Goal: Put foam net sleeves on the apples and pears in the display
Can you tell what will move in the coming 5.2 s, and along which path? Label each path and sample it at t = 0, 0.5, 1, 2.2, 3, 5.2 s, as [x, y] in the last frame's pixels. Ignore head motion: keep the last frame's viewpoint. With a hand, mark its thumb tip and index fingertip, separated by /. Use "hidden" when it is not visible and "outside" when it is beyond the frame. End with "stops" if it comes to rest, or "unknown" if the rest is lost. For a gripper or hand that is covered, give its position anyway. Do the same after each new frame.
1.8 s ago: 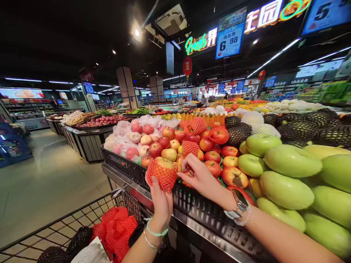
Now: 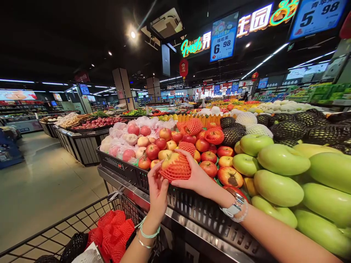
apple in red foam net: [175, 167] [174, 177] [171, 174] [172, 144] stops
left hand: [165, 178]/[157, 165] [160, 178]/[158, 177] [164, 184]/[160, 162] [175, 135]/[171, 129] [125, 235]/[131, 229] [178, 186]/[184, 177]
right hand: [170, 184]/[174, 152] [172, 181]/[170, 162] [170, 190]/[170, 156] [204, 138]/[198, 135] [197, 139]/[195, 135] [176, 186]/[174, 193]

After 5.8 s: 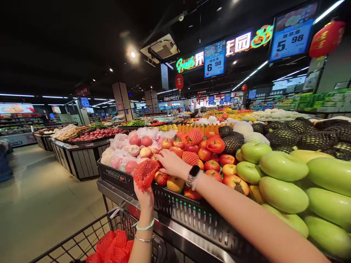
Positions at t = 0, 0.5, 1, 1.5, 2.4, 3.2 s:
red foam net sleeve: [145, 174] [140, 173] [176, 183] [180, 181] [182, 183] [184, 190]
red apple: [156, 159] [157, 154] [184, 173] [183, 177] [182, 183] [183, 189]
left hand: [145, 180]/[140, 167] [143, 171]/[137, 163] [186, 195]/[170, 174] [165, 189]/[169, 177] [181, 186]/[172, 171] [188, 196]/[166, 166]
right hand: [159, 170]/[155, 159] [156, 161]/[155, 148] [179, 185]/[179, 161] [185, 183]/[180, 167] [180, 194]/[176, 170] [182, 201]/[171, 182]

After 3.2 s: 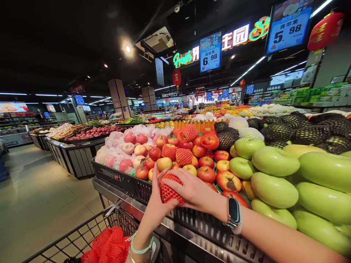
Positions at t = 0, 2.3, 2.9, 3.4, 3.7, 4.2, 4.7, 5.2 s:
red foam net sleeve: [171, 188] hidden [215, 162] stops
red apple: [172, 188] hidden [217, 162] stops
red foam net sleeve: hidden [123, 211] [152, 196] [178, 194] [178, 190] [178, 190] [145, 178] [146, 174]
left hand: [177, 194]/[158, 163] [121, 192]/[118, 193] [140, 183]/[139, 187] [174, 191]/[174, 179] [147, 202]/[149, 184] [181, 193]/[182, 205] [148, 182]/[139, 171] [150, 177]/[141, 167]
right hand: [173, 198]/[162, 180] [195, 154]/[196, 151] [176, 191]/[165, 186] [179, 195]/[175, 198] [177, 187]/[172, 196] [173, 200]/[163, 185] [178, 167]/[175, 166] [162, 170]/[161, 160]

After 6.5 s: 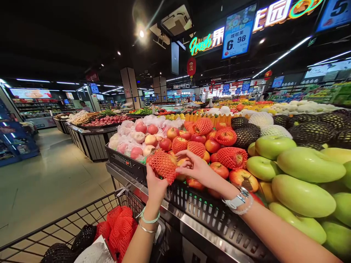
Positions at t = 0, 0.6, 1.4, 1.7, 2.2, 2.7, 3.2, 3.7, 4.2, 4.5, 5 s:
red foam net sleeve: [163, 165] [167, 165] [174, 163] [171, 161] [172, 160] [171, 161] [174, 162] [174, 166] [175, 174] [176, 176] [176, 171]
yellow-red apple: [163, 165] [167, 165] [174, 167] [172, 165] [172, 161] [171, 162] [174, 162] [174, 165] [175, 172] [175, 174] [175, 169]
left hand: [175, 171]/[159, 158] [165, 172]/[157, 155] [175, 170]/[167, 157] [177, 172]/[164, 163] [162, 166]/[158, 156] [171, 166]/[163, 156] [174, 168]/[168, 158] [164, 172]/[151, 154] [172, 169]/[173, 162] [173, 169]/[174, 164] [173, 182]/[148, 158]
right hand: [175, 169]/[175, 158] [179, 167]/[180, 158] [179, 174]/[170, 152] [176, 174]/[171, 149] [178, 170]/[175, 154] [176, 171]/[178, 157] [173, 172]/[179, 144] [171, 179]/[177, 149] [174, 182]/[164, 158] [173, 186]/[162, 165] [174, 191]/[167, 154]

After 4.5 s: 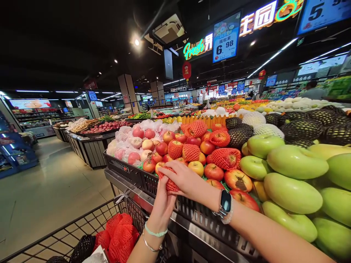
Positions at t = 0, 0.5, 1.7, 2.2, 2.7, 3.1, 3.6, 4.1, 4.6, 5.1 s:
red foam net sleeve: [170, 180] [168, 175] [206, 155] stops
yellow-red apple: [169, 178] [167, 173] [206, 155] stops
red foam net sleeve: hidden hidden hidden hidden [123, 206] [162, 187] [176, 178] [171, 175] [164, 170] [171, 181]
left hand: [167, 173]/[169, 168] [165, 186]/[144, 163] unknown
right hand: [168, 190]/[156, 170] [167, 195]/[160, 158] [196, 154]/[195, 139] [206, 149]/[199, 143] [197, 157]/[190, 140] [179, 192]/[165, 168] [173, 177]/[166, 163] [173, 173]/[166, 153] [173, 168]/[170, 160] [179, 176]/[174, 170]

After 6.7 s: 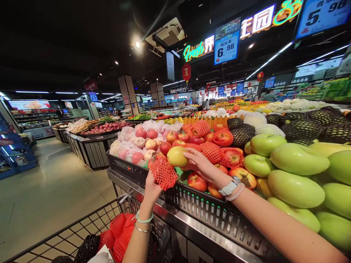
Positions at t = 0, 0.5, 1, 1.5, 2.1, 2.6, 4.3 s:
red foam net sleeve: [163, 173] [169, 176] [167, 176] [159, 173] [158, 174] [181, 160] [223, 138]
yellow apple: [177, 156] [172, 175] [165, 174] [161, 173] [159, 174] [182, 160] [224, 138]
left hand: [169, 178]/[163, 166] [176, 183]/[168, 166] [177, 183]/[161, 163] [171, 175]/[153, 164] [169, 174]/[149, 167] [155, 176]/[158, 173] unknown
right hand: [182, 154]/[178, 151] [174, 176]/[169, 165] [174, 166]/[173, 166] [171, 178]/[174, 172] [172, 172]/[166, 169] [182, 158]/[182, 150] [211, 123]/[222, 120]

